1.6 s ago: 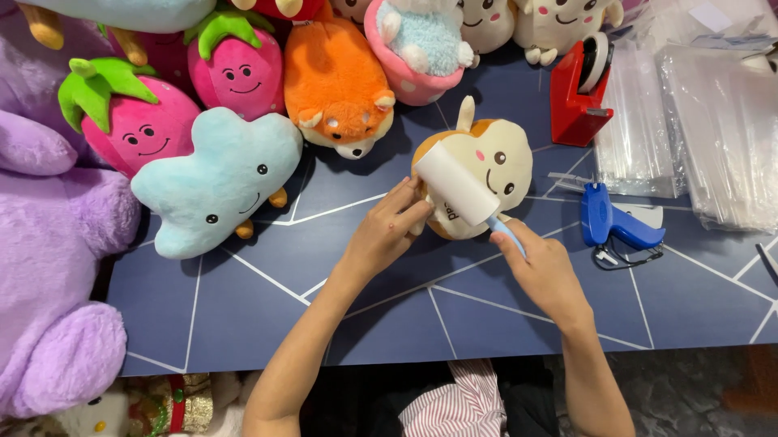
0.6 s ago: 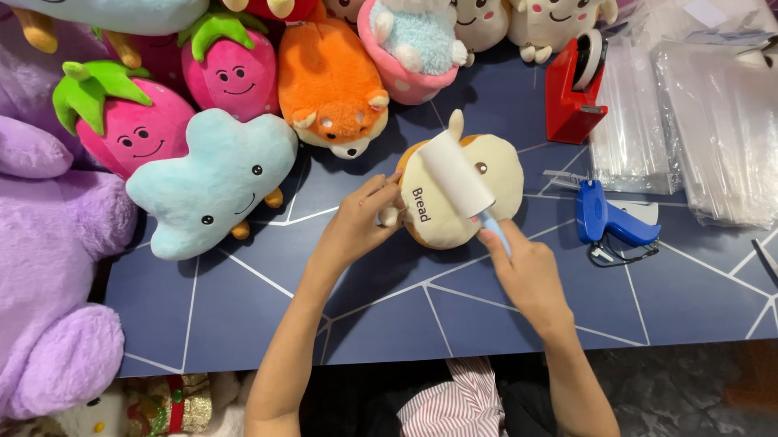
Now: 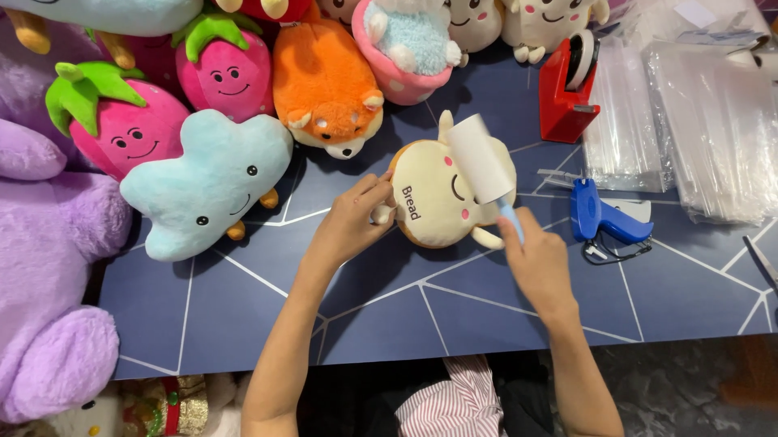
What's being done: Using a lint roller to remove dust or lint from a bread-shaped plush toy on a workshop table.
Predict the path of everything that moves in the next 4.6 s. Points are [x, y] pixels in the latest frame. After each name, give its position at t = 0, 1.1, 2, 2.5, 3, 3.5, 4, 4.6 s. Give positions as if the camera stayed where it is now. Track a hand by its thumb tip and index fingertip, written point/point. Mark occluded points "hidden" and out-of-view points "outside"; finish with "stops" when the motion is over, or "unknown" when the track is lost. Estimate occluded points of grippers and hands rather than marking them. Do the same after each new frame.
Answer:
white lint roller with blue handle: [485, 166] [480, 158] [501, 146] [498, 149] [494, 151] [484, 162] [477, 168] [519, 158]
left hand: [394, 215]/[392, 208] [391, 213]/[389, 204] [392, 211]/[391, 173] [419, 225]/[406, 173] [419, 224]/[405, 170] [418, 224]/[408, 168] [418, 224]/[408, 168] [407, 224]/[396, 160]
right hand: [501, 220]/[509, 232] [500, 204]/[516, 218] [521, 189]/[534, 207] [517, 197]/[531, 213] [513, 196]/[529, 216] [511, 206]/[524, 226] [503, 215]/[516, 227] [542, 212]/[541, 234]

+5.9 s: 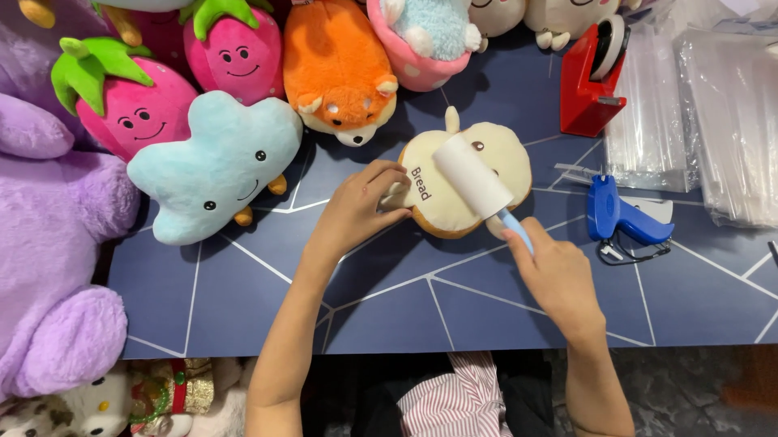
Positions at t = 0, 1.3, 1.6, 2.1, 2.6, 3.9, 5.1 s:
white lint roller with blue handle: [478, 183] [496, 169] [529, 150] [538, 147] [538, 145] [487, 166] [479, 158]
left hand: [408, 217]/[407, 185] [431, 215]/[410, 151] stops
right hand: [506, 232]/[523, 245] [519, 220]/[531, 237] [543, 203]/[552, 229] [555, 192]/[566, 223] [554, 192]/[567, 223] [523, 208]/[529, 233] [505, 206]/[519, 221]

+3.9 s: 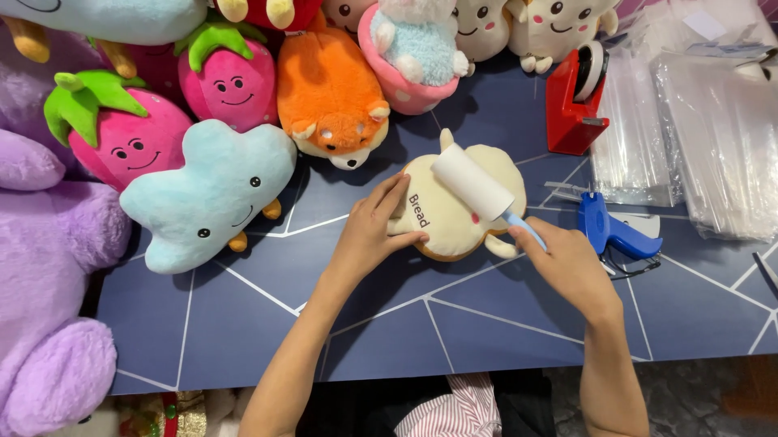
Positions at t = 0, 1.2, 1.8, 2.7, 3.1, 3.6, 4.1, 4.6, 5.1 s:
white lint roller with blue handle: [479, 187] [470, 180] [496, 162] [469, 200] [511, 161] [489, 185] [471, 217] [488, 197] [492, 189]
right hand: [515, 228]/[522, 252] [497, 226]/[512, 241] [518, 211]/[531, 229] [508, 232]/[521, 252] [535, 210]/[542, 237] [526, 223]/[531, 242] [517, 243]/[526, 263] [527, 233]/[535, 257] [527, 226]/[535, 252]

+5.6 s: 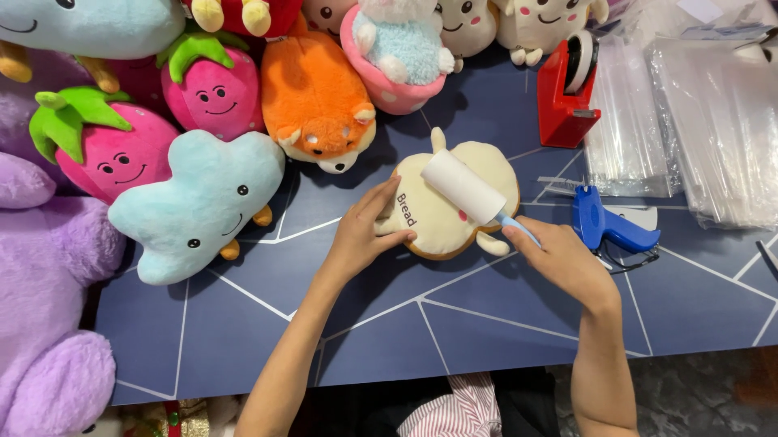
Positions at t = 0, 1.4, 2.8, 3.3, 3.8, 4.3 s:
white lint roller with blue handle: [469, 192] [474, 182] [536, 147] [521, 170] stops
right hand: [505, 225]/[518, 251] [511, 223]/[519, 245] [558, 199]/[561, 223] [545, 215]/[556, 245] stops

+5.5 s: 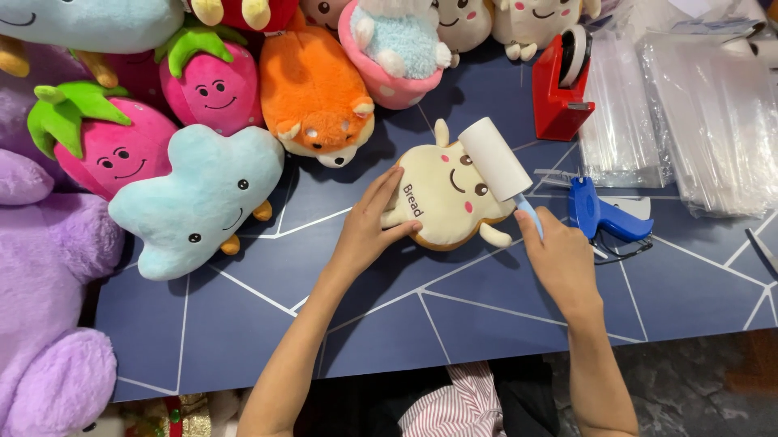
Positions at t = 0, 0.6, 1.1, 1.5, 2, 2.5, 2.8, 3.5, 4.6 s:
white lint roller with blue handle: [498, 166] [507, 161] [472, 181] [433, 217] [486, 176] [516, 165] [447, 218] [447, 214] [479, 191]
left hand: [424, 225]/[403, 167] [424, 225]/[403, 167] [424, 226]/[402, 167] [418, 229]/[404, 167] [425, 227]/[405, 167] [425, 226]/[405, 167] [423, 226]/[402, 166] [405, 202]/[395, 177] [383, 194]/[387, 174]
right hand: [516, 215]/[531, 235] [523, 208]/[536, 235] [501, 223]/[511, 242] [470, 257]/[483, 264] [507, 225]/[519, 245] [535, 213]/[547, 236] [483, 257]/[498, 267] [485, 256]/[499, 260] [503, 242]/[518, 244]

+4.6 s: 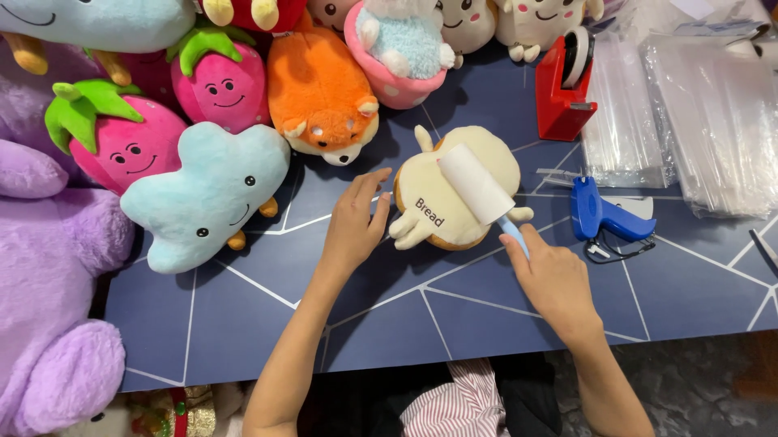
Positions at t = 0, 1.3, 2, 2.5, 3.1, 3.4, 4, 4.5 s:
white lint roller with blue handle: [480, 189] [476, 244] [482, 228] [482, 226] [482, 227] [507, 173] [511, 179] [511, 188]
left hand: [385, 192]/[390, 172] [421, 227]/[411, 194] [422, 225]/[428, 189] [420, 225]/[426, 190] [419, 224]/[425, 191] stops
right hand: [504, 239]/[519, 242] [516, 258]/[540, 260] [520, 250]/[544, 252] [521, 249]/[546, 251] [520, 248]/[536, 253] [536, 211]/[542, 229] [538, 217]/[540, 238] [537, 226]/[537, 241]

